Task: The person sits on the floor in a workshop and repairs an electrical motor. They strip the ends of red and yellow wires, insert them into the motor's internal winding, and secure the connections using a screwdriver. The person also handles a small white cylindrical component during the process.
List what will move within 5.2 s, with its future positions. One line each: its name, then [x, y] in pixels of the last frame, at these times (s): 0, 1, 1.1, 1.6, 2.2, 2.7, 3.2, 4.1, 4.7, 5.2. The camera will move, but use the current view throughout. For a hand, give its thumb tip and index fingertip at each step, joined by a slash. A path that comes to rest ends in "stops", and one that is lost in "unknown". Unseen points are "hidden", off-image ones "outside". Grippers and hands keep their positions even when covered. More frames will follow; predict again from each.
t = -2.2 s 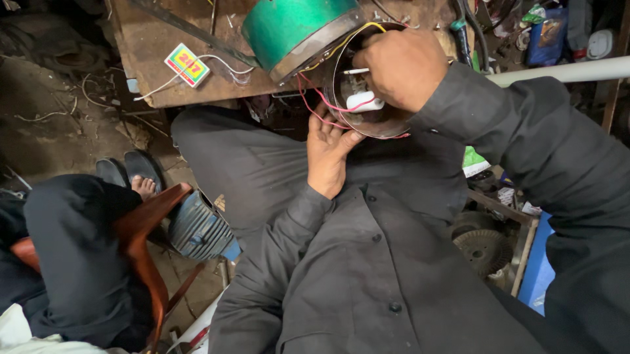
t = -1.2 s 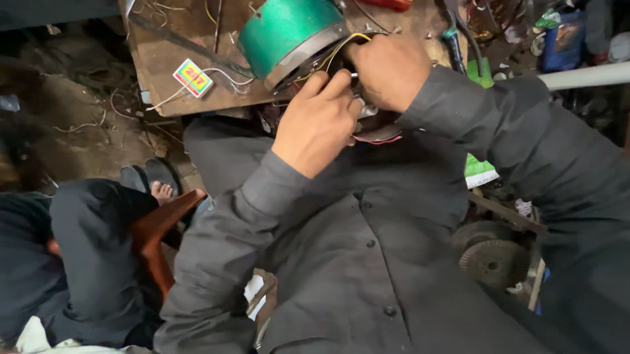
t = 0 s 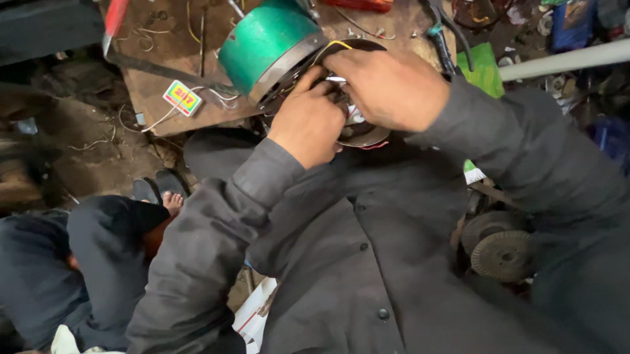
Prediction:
thin metal screwdriver: [338, 80] [380, 73] [380, 73] [381, 69] [492, 115] [409, 201] [405, 85] [379, 80] stops
left hand: [335, 140]/[337, 115] [339, 121]/[342, 112] [342, 120]/[342, 112] [344, 118]/[340, 113] [340, 121]/[342, 112] [339, 124]/[342, 111] [340, 119]/[340, 110] stops
right hand: [350, 89]/[341, 69] [385, 75]/[387, 55] [386, 73]/[386, 54] [386, 70]/[385, 51] [477, 121]/[537, 78] [402, 216]/[404, 197] [394, 85]/[410, 68] [381, 86]/[389, 66] [382, 86]/[388, 66] [377, 87]/[385, 68]

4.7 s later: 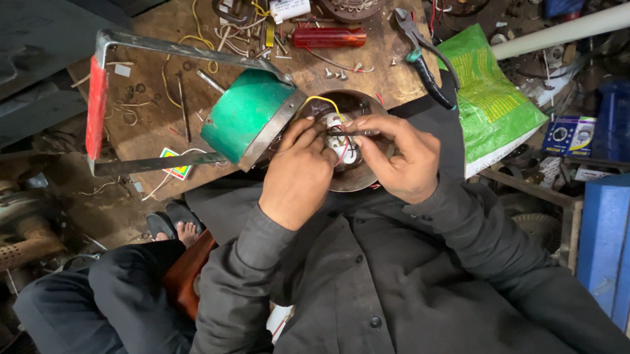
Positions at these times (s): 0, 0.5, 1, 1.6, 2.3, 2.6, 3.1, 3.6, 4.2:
thin metal screwdriver: [360, 133] [358, 138] [359, 135] [359, 140] [359, 141] [358, 142] [352, 142] [346, 142] [341, 147]
left hand: [329, 164]/[325, 157] [329, 164]/[326, 156] [328, 164]/[325, 156] [329, 164]/[327, 156] [328, 163]/[325, 153] stops
right hand: [362, 137]/[364, 121] [357, 141]/[360, 127] [355, 138]/[356, 123] [355, 142]/[355, 130] [349, 150]/[341, 126] [338, 146]/[361, 131] [345, 143]/[338, 130] [339, 144]/[343, 129] [354, 142]/[340, 133]

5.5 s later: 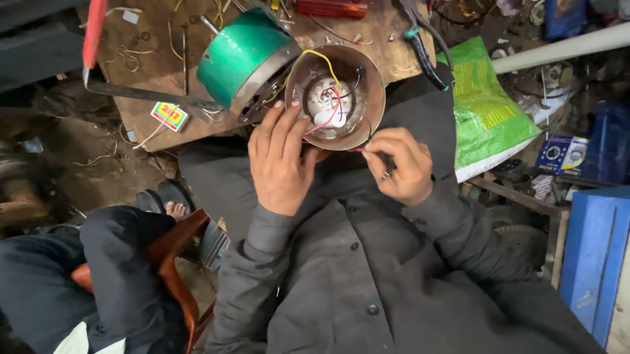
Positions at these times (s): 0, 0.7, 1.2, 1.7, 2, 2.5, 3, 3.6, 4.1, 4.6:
thin metal screwdriver: [388, 171] [381, 123] [375, 123] [387, 110] [393, 103] [403, 95] [409, 92] [406, 76] stops
white cylindrical capacitor: [330, 119] [332, 112] [334, 107] [319, 101] [311, 98] hidden hidden hidden hidden hidden
round metal motor cover: [335, 98] [332, 90] [332, 90] [332, 90] [345, 90] [347, 89] [350, 85] [369, 76] [381, 72] [377, 72]
red wire: [329, 118] [336, 125] [340, 97] [334, 84] [319, 76] [345, 85] [352, 90] hidden hidden hidden
left hand: [317, 147]/[307, 117] [334, 130]/[331, 98] [330, 99]/[329, 88] [322, 92]/[317, 79] [307, 77]/[300, 65] [332, 81]/[336, 68] [343, 83]/[346, 66] [341, 65]/[338, 69] [328, 66]/[324, 68] [325, 66]/[322, 67]
right hand: [364, 149]/[372, 144] [349, 118]/[349, 108] [350, 99]/[355, 94] [359, 93]/[362, 78] [366, 82]/[366, 70] [377, 71]/[381, 62] [386, 70]/[387, 61] [389, 62]/[391, 54] stops

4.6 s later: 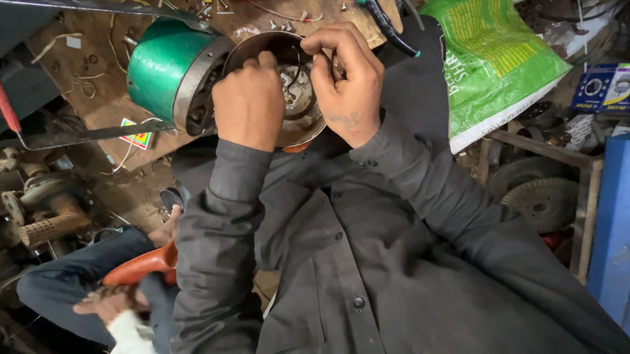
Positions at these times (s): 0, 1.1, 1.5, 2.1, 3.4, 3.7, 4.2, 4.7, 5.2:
thin metal screwdriver: [337, 67] [336, 66] [335, 67] [366, 88] [288, 81] [282, 80] [267, 80] [265, 83] [364, 60]
round metal motor cover: [281, 88] [277, 89] [276, 91] [269, 97] [274, 97] [272, 98] [271, 98] [271, 95] [277, 94]
left hand: [264, 69]/[262, 70] [263, 66]/[262, 70] [261, 68]/[259, 62] [255, 76]/[251, 57] [258, 77]/[254, 67] [259, 76]/[253, 65] [258, 75]/[253, 64] [259, 75]/[253, 64] [260, 77]/[258, 66]
right hand: [321, 57]/[314, 44] [318, 55]/[312, 43] [319, 56]/[310, 44] [347, 95]/[333, 69] [287, 73]/[290, 40] [278, 80]/[271, 45] [274, 81]/[252, 48] [277, 82]/[254, 55] [372, 53]/[395, 22]

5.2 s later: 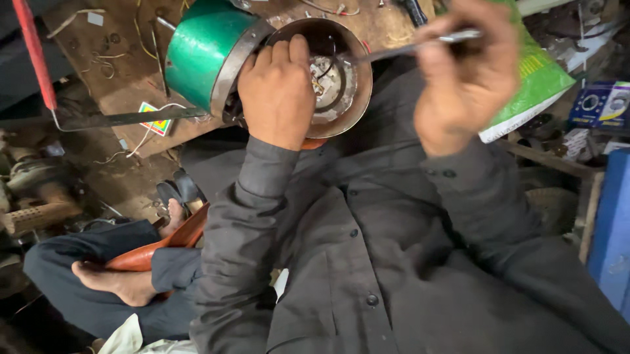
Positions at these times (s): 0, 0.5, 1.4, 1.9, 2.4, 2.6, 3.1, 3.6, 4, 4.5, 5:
thin metal screwdriver: [418, 47] [440, 123] [430, 66] hidden hidden hidden hidden hidden hidden hidden hidden
left hand: [297, 61]/[297, 49] [300, 60]/[300, 60] [299, 67]/[302, 61] [294, 62]/[292, 56] [296, 61]/[293, 56] [296, 61]/[293, 55] [298, 60]/[295, 55] [302, 78]/[306, 53] [301, 74]/[299, 52] [297, 65]/[296, 62] [298, 58]/[296, 59]
right hand: [426, 41]/[458, 11] [465, 119]/[495, 99] [350, 85]/[334, 62] [354, 44]/[360, 55] [326, 60]/[337, 54] [344, 46]/[353, 55] [330, 61]/[340, 57] [356, 68]/[363, 49] [355, 67]/[358, 45] [359, 64]/[364, 41] [360, 61]/[366, 40]

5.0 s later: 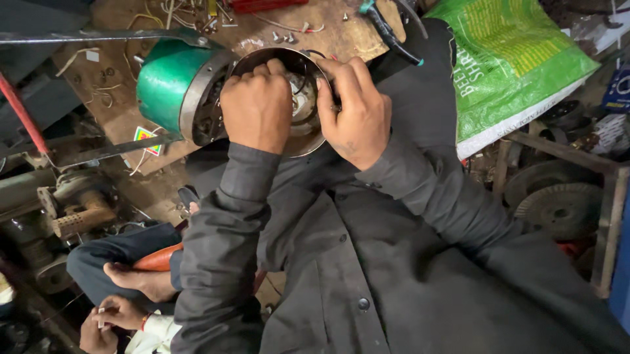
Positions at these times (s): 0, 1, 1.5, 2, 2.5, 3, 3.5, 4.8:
right hand: [321, 81]/[322, 61] [320, 79]/[320, 62] [320, 79]/[320, 62] [319, 77]/[320, 61] [319, 78]/[320, 60] [318, 77]/[320, 62] [314, 81]/[321, 60] [284, 79]/[291, 63]

